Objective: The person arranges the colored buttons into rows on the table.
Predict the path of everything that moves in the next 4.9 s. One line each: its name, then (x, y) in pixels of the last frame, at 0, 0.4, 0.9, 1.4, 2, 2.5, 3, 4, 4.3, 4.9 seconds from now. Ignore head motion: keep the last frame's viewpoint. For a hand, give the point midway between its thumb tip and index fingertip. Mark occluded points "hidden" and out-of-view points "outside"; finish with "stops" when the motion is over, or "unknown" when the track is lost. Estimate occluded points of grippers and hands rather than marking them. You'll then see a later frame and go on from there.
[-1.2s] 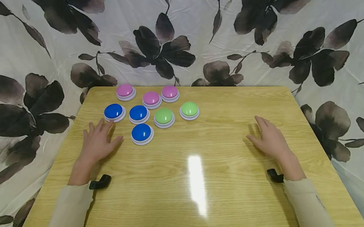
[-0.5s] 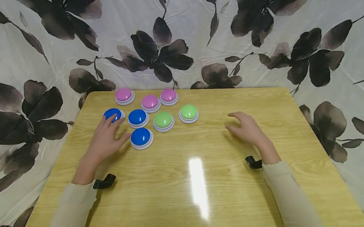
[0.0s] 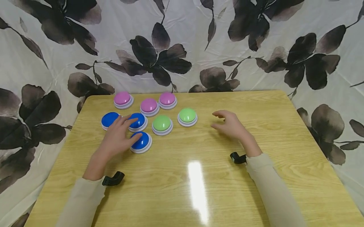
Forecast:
left hand: (135, 126) (145, 124) (157, 119) (169, 115) (174, 115) (176, 117) (178, 118) (179, 114) (172, 113) (156, 120)
right hand: (206, 119) (197, 116) (192, 114) (189, 114) (187, 116) (186, 118) (187, 118) (191, 114) (186, 113) (169, 120)

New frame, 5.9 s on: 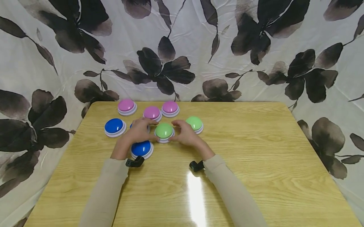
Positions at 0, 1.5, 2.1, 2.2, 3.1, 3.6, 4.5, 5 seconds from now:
green button with white base: (164, 132) (164, 131) (171, 128) (174, 127) (199, 121) (212, 122) (218, 123) (217, 124)
left hand: (155, 130) (155, 130) (163, 128) (164, 127) (189, 121) (202, 121) (209, 122) (208, 123)
right hand: (166, 130) (163, 130) (171, 127) (172, 126) (197, 122) (210, 122) (216, 123) (215, 124)

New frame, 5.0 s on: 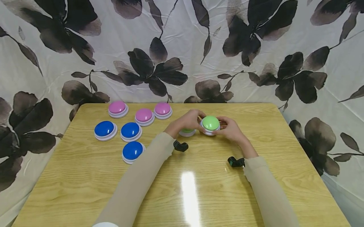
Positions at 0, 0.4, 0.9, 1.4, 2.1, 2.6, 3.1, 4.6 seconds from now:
left hand: (202, 124) (201, 124) (199, 125) (197, 126) (195, 127) (196, 126) (191, 122) (133, 140)
right hand: (208, 125) (207, 125) (206, 126) (204, 127) (203, 129) (204, 129) (204, 128) (168, 132)

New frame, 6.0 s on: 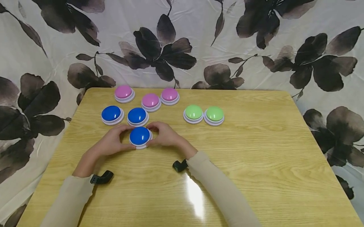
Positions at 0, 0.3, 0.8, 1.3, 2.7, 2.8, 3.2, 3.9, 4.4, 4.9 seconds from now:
blue button with white base: (140, 137) (141, 137) (142, 138) (149, 133) (201, 118) (204, 117) (215, 112) (236, 110) (240, 112) (239, 116)
left hand: (132, 136) (132, 137) (134, 138) (140, 134) (192, 117) (196, 116) (206, 111) (227, 109) (231, 112) (230, 115)
right hand: (142, 135) (141, 136) (140, 137) (147, 133) (198, 117) (201, 117) (211, 112) (232, 109) (236, 112) (234, 116)

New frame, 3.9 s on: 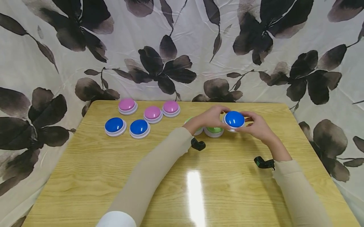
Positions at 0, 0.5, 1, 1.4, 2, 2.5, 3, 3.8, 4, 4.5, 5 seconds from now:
blue button with white base: (234, 120) (238, 123) (237, 127) (236, 128) stops
left hand: (226, 120) (230, 123) (229, 125) (227, 126) (225, 126) (226, 126) (219, 112) (171, 120) (160, 125) (139, 123) (135, 125)
right hand: (231, 120) (235, 123) (233, 126) (232, 127) (230, 128) (231, 128) (239, 116) (223, 113) (210, 118) (185, 123) (168, 127)

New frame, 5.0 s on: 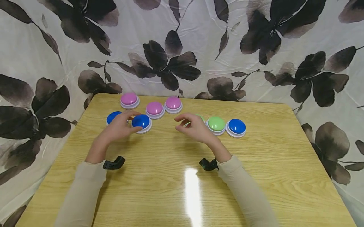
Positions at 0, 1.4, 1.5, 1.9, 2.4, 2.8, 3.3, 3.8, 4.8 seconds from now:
blue button with white base: (142, 123) (144, 127) (145, 127) (147, 129) (148, 130) (149, 130) (153, 130) (165, 126) (208, 121)
left hand: (137, 120) (137, 126) (138, 127) (140, 129) (141, 130) (142, 130) (145, 130) (158, 126) (200, 120)
right hand: (171, 124) (147, 126) (147, 127) (147, 129) (147, 130) (147, 130) (151, 130) (164, 126) (205, 121)

